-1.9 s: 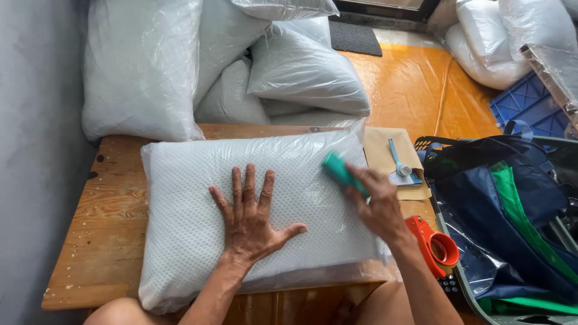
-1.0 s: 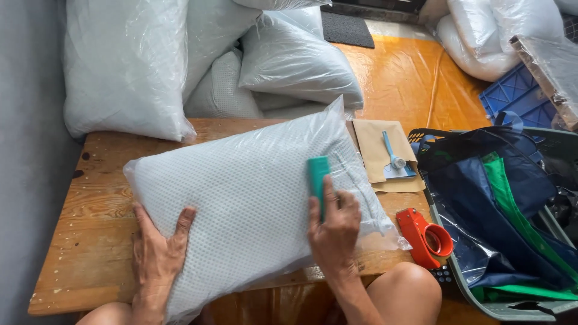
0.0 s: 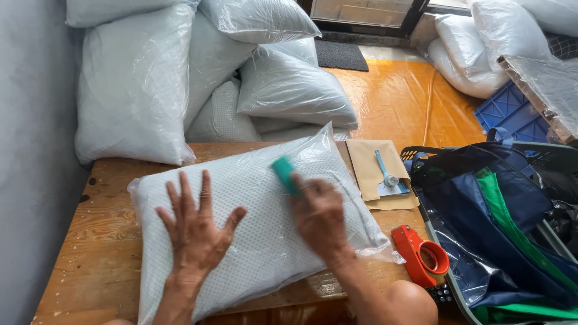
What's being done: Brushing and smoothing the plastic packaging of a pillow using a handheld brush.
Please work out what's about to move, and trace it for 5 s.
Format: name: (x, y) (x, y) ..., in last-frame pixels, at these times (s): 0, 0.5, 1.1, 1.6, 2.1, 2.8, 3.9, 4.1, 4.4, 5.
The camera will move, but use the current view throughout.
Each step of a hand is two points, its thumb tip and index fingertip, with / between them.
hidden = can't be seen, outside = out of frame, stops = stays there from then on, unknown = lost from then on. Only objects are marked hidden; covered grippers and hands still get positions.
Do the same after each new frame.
white dotted pillow in clear plastic: (255, 224) (253, 216) (248, 212) (247, 218) (253, 218) (247, 227) (242, 224) (242, 224) (249, 226) (241, 222)
teal handheld brush: (289, 178) (354, 165) (350, 145) (308, 131) (372, 226) (222, 322) (210, 268) (316, 206) (256, 199) (229, 195)
left hand: (243, 210)/(204, 168) (260, 225)/(227, 185) (264, 232)/(226, 194) (265, 234)/(227, 195) (255, 222)/(223, 188) (226, 233)/(217, 197) (175, 232)/(193, 201) (153, 224)/(163, 202) (154, 213)/(145, 206) (159, 222)/(137, 210)
right hand: (295, 194)/(293, 172) (351, 168)/(359, 165) (351, 149)/(356, 144) (312, 139)/(312, 125) (377, 241)/(362, 222) outside/(231, 307) (225, 281)/(206, 264) (317, 227)/(323, 199) (259, 223)/(263, 196) (240, 220)/(241, 197)

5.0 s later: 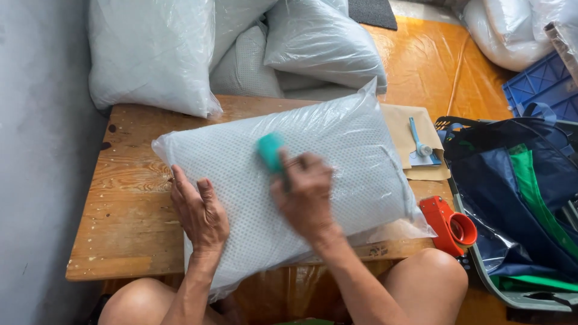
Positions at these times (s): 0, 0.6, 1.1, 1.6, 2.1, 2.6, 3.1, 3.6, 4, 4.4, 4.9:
white dotted pillow in clear plastic: (284, 185) (289, 184) (290, 185) (281, 185) (283, 190) (287, 191) (282, 189) (299, 176) (297, 181) (300, 180) (294, 184)
teal handheld brush: (273, 155) (245, 171) (218, 148) (292, 103) (332, 106) (373, 92) (401, 159) (293, 247) (389, 181) (377, 203) (342, 204)
left hand: (203, 179)/(174, 165) (234, 196)/(176, 171) (244, 194)/(179, 174) (245, 205)/(179, 177) (218, 203)/(181, 178) (224, 195)/(181, 177) (229, 186)/(180, 175) (237, 219)/(201, 205) (240, 226)/(199, 212) (242, 228)/(206, 211) (213, 236)/(195, 214)
right hand: (283, 183)/(287, 158) (250, 190)/(248, 162) (226, 168)/(224, 144) (292, 100)/(312, 109) (330, 118)/(341, 104) (381, 102)/(380, 94) (401, 168)/(409, 152) (307, 264)/(305, 239) (380, 196)/(388, 179) (377, 219)/(388, 197) (349, 215)/(358, 191)

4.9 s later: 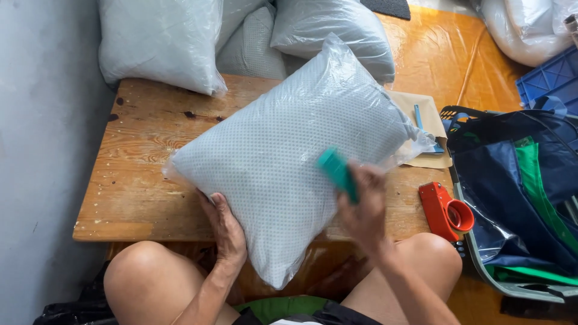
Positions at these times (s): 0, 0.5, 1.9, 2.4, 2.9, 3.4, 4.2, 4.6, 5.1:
teal handheld brush: (339, 175) (326, 146) (206, 127) (214, 104) (155, 188) (293, 307) (372, 198) (345, 196) (400, 178)
left hand: (212, 196)/(197, 179) (207, 200)/(192, 185) (274, 229)/(203, 190) (275, 227)/(202, 193) (274, 230)/(208, 189) (207, 214)/(206, 180) (246, 181)/(202, 178) (247, 177)/(205, 175) (235, 188)/(202, 178)
right hand: (345, 188)/(354, 162) (330, 159)/(338, 131) (227, 144)/(223, 129) (222, 116)/(227, 110) (175, 183)/(161, 175) (298, 294)/(278, 291) (384, 182)/(395, 166) (352, 202)/(354, 182) (413, 170)/(404, 164)

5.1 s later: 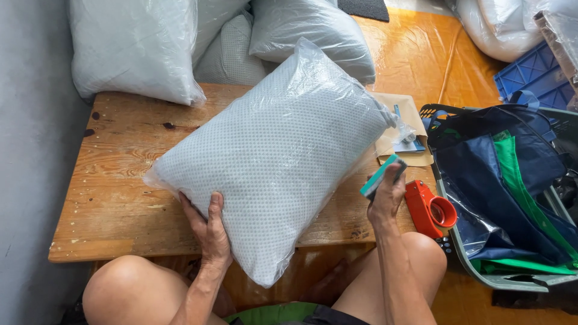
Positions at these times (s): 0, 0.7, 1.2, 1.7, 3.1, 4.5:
white dotted pillow in clear plastic: (273, 155) (275, 161) (275, 158) (274, 148) (273, 136) (271, 144)
teal handheld brush: (381, 177) (296, 274) (359, 176) (361, 183) (301, 176) (380, 171)
left hand: (213, 196)/(181, 188) (196, 181)/(135, 185) (240, 212)/(205, 218) (287, 216)/(287, 176) (253, 136)/(280, 146) (290, 184)/(282, 148)
right hand: (392, 168)/(384, 163) (285, 284)/(303, 261) (352, 181)/(363, 167) (355, 198)/(373, 183) (296, 201)/(302, 173) (373, 176)/(387, 168)

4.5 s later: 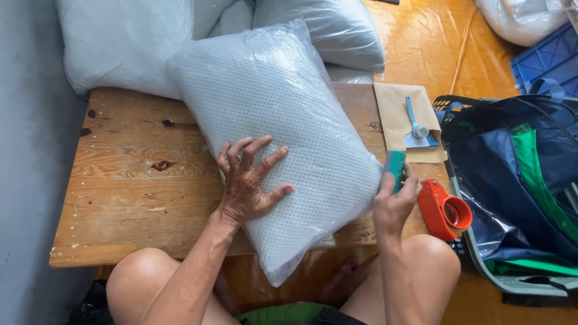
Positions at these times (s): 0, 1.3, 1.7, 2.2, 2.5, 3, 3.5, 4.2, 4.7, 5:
white dotted pillow in clear plastic: (275, 144) (254, 141) (245, 135) (248, 139) (248, 136) (244, 139) (249, 141) (298, 167) (304, 166) (282, 170)
teal handheld brush: (393, 172) (314, 244) (295, 129) (304, 111) (276, 268) (301, 178) (310, 198) (255, 216) (244, 205) (316, 160)
left hand: (296, 188)/(287, 148) (253, 177)/(223, 131) (245, 171)/(218, 127) (248, 181)/(224, 136) (234, 178)/(212, 133) (212, 163)/(196, 127) (201, 145)/(171, 120) (119, 303)/(173, 213) (243, 296)/(207, 237) outside/(192, 226)
right hand: (385, 177)/(400, 168) (318, 254)/(326, 227) (298, 148)/(300, 122) (304, 133)/(300, 106) (291, 261)/(270, 240) (302, 196)/(299, 169) (315, 202)/(312, 184) (255, 238)/(271, 190) (263, 221)/(266, 176) (306, 191)/(319, 145)

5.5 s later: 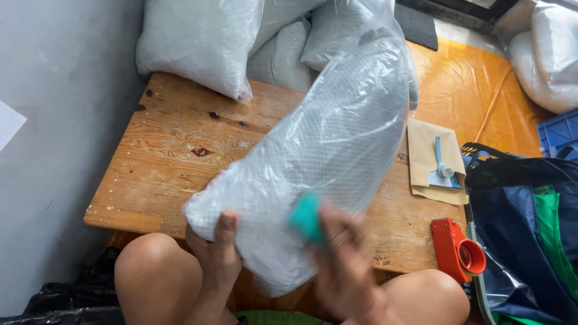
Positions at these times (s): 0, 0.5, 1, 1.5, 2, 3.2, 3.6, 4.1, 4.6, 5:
white dotted pillow in clear plastic: (314, 162) (297, 149) (293, 148) (298, 151) (296, 148) (303, 152) (304, 150) (302, 150) (305, 153) (301, 150)
teal handheld brush: (309, 219) (366, 128) (326, 103) (292, 126) (265, 175) (365, 153) (307, 245) (311, 246) (317, 193) (316, 173)
left hand: (229, 214)/(219, 189) (223, 145)/(220, 149) (202, 136)/(177, 158) (210, 145)/(179, 153) (209, 144)/(162, 155) (281, 140)/(270, 111) (277, 135)/(268, 111) (270, 131)/(262, 110) (277, 135)/(267, 110) (279, 137)/(268, 111)
right hand: (324, 238)/(328, 212) (364, 134)/(379, 114) (323, 121)/(332, 97) (292, 139)/(297, 111) (280, 181)/(272, 163) (358, 168)/(375, 145) (320, 245)/(318, 222) (316, 245)/(319, 227) (322, 208)/(332, 183) (318, 193)/(322, 168)

